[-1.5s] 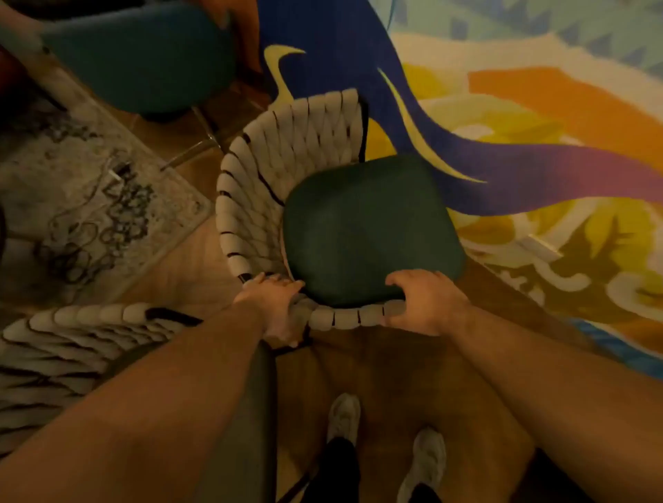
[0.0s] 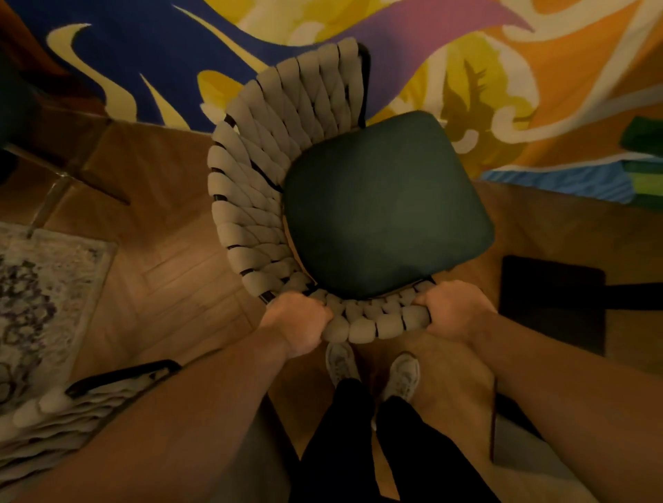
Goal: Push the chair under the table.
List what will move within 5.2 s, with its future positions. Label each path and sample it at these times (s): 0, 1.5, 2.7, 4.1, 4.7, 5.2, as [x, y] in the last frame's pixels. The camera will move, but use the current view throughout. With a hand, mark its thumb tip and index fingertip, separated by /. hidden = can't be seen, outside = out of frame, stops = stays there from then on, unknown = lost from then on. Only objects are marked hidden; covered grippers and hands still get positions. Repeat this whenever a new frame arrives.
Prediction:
woven chair with green seat: [347, 207] [421, 234] [414, 224] [371, 194] [458, 237] [458, 237]
left hand: [323, 329]/[324, 326] [309, 201]/[324, 207] [329, 173]/[344, 196] [290, 145]/[313, 168] [197, 276]/[264, 293] outside/[10, 466]
right hand: [417, 319]/[415, 312] [418, 380]/[407, 363] [316, 288]/[332, 281] [263, 263]/[299, 255] [57, 410]/[85, 452] outside

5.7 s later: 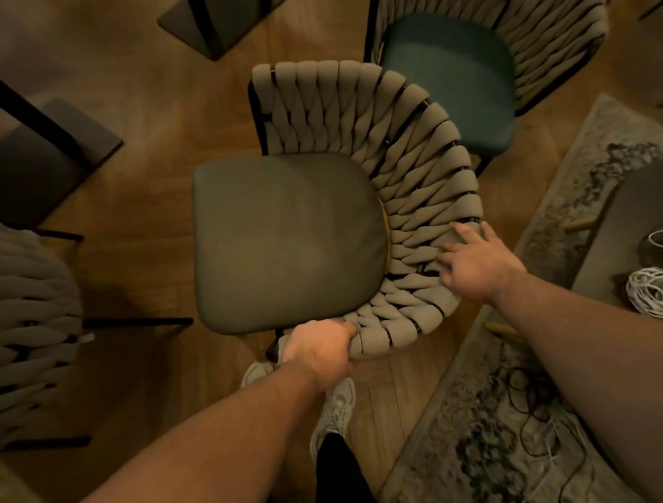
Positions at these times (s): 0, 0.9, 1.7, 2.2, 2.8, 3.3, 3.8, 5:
woven chair with grey seat: [331, 223] [288, 203] [281, 202] [260, 188] [268, 194] [255, 196] [194, 180] [132, 171]
left hand: [348, 350]/[352, 333] [189, 313]/[214, 296] [313, 317]/[307, 302] [264, 306]/[263, 284] [267, 295]/[266, 281] [283, 272]/[282, 268] [194, 251]/[194, 235] [181, 210]/[167, 187]
right hand: [437, 267]/[434, 253] [313, 293]/[333, 291] [382, 231]/[368, 206] [347, 225]/[330, 206] [348, 230]/[325, 226] [347, 195]/[339, 200] [262, 176]/[253, 184] [290, 126]/[257, 107]

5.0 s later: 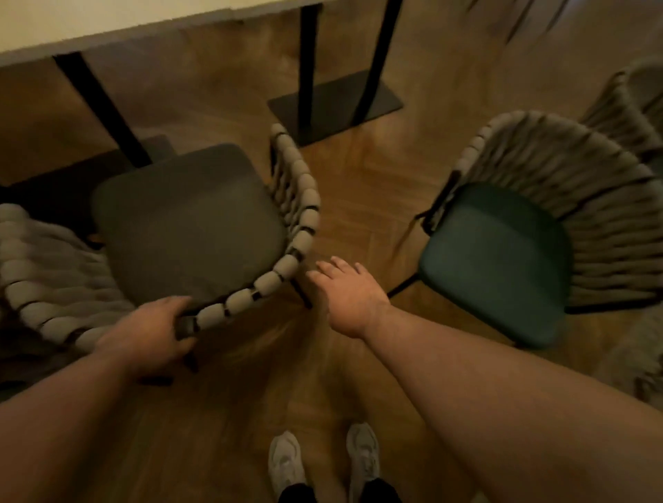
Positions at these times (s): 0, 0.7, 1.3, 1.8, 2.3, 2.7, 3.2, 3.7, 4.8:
woven chair with grey seat: [181, 244] [328, 163] stops
woven chair with green seat: [528, 239] [528, 239] [528, 239] [527, 224] [520, 209] [514, 218] [506, 209] [500, 200] [466, 170]
left hand: [195, 342]/[195, 309] [446, 237]/[436, 199] [485, 185]/[480, 156] [466, 168]/[457, 156] [470, 137]/[461, 124] [481, 135]/[469, 107] [621, 229]/[586, 208] [609, 264]/[596, 250] [474, 244]/[493, 235]
right hand: [330, 297]/[308, 265] [568, 303]/[558, 273] [621, 248]/[627, 228] [647, 252]/outside [642, 262]/outside [611, 277]/[636, 275] [612, 266]/[630, 270] [597, 278]/[590, 278] [523, 233]/[522, 224]

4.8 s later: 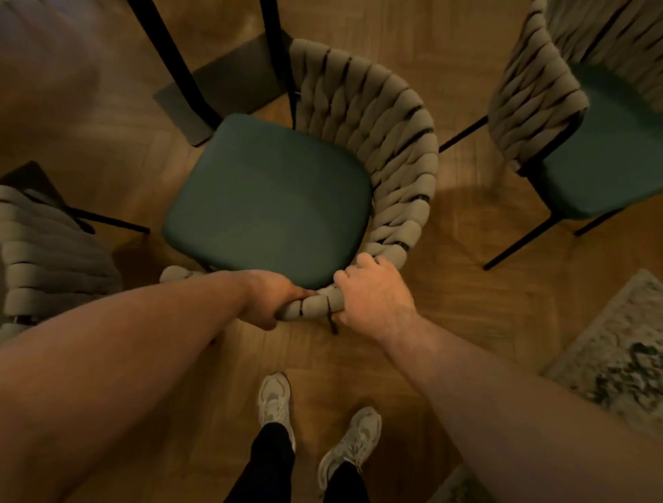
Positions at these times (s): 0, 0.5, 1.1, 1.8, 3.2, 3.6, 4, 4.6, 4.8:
woven chair with green seat: [300, 192] [272, 171] [230, 168] [237, 162] [240, 128] [248, 104] outside stops
woven chair with green seat: [590, 114] [590, 114] [590, 114] [590, 114] [590, 114] [590, 114] [590, 114] [590, 114] [647, 47]
left hand: [271, 320]/[317, 293] [266, 289]/[278, 254] [213, 279]/[222, 265] [267, 282]/[263, 260] [254, 245]/[259, 224] [310, 213]/[294, 196] [387, 127]/[375, 94] [526, 82]/[556, 41] [535, 68]/[567, 41]
right hand: [330, 303]/[338, 283] [345, 243]/[336, 216] [306, 250]/[295, 213] [332, 219]/[319, 216] [321, 184]/[316, 180] [377, 172]/[347, 143] [508, 138]/[514, 104] [549, 113]/[578, 70] [553, 106]/[566, 88]

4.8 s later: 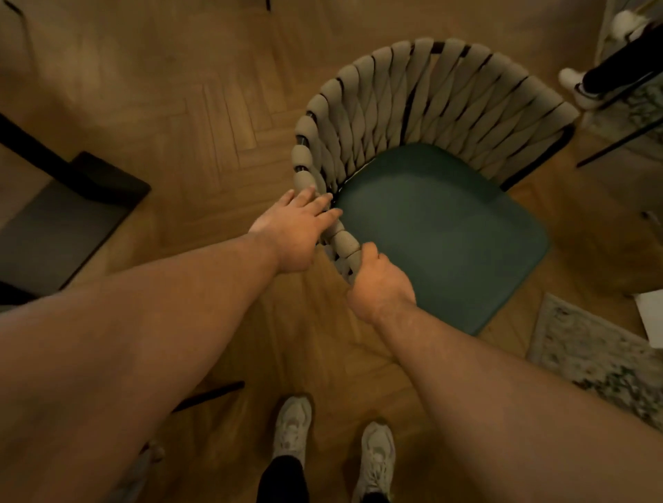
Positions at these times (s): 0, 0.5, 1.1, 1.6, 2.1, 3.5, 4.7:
woven chair with green seat: [430, 197] [412, 197] [366, 194] [369, 193] [359, 199] [311, 221] [231, 238]
left hand: [315, 249]/[340, 203] [326, 261]/[331, 226] [378, 325]/[364, 301] [259, 265]/[275, 243] [332, 310]/[325, 296] [239, 328]/[251, 290] [194, 364]/[180, 360]
right hand: [358, 282]/[366, 249] [354, 281]/[355, 274] [443, 310]/[423, 303] [362, 313]/[359, 301] [446, 301]/[432, 293] [367, 316]/[364, 298] [315, 283]/[303, 284]

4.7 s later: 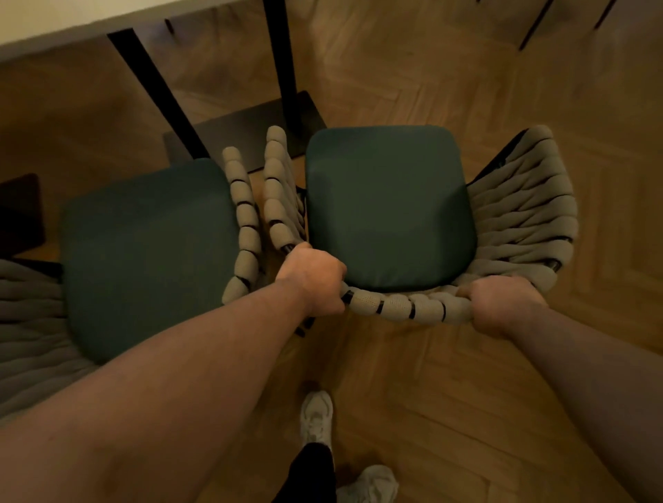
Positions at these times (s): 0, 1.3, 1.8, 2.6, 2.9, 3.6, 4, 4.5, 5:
woven chair with green seat: [404, 223] [391, 200] [383, 199] [375, 166] [375, 166] hidden hidden hidden hidden
left hand: [343, 298]/[334, 288] [374, 291]/[370, 270] [375, 296]/[369, 272] [527, 175]/[517, 160] [643, 90]/[627, 78] outside outside outside outside
right hand: [471, 307]/[454, 300] [489, 251]/[474, 252] [494, 257]/[474, 249] outside/[657, 135] outside outside outside outside outside

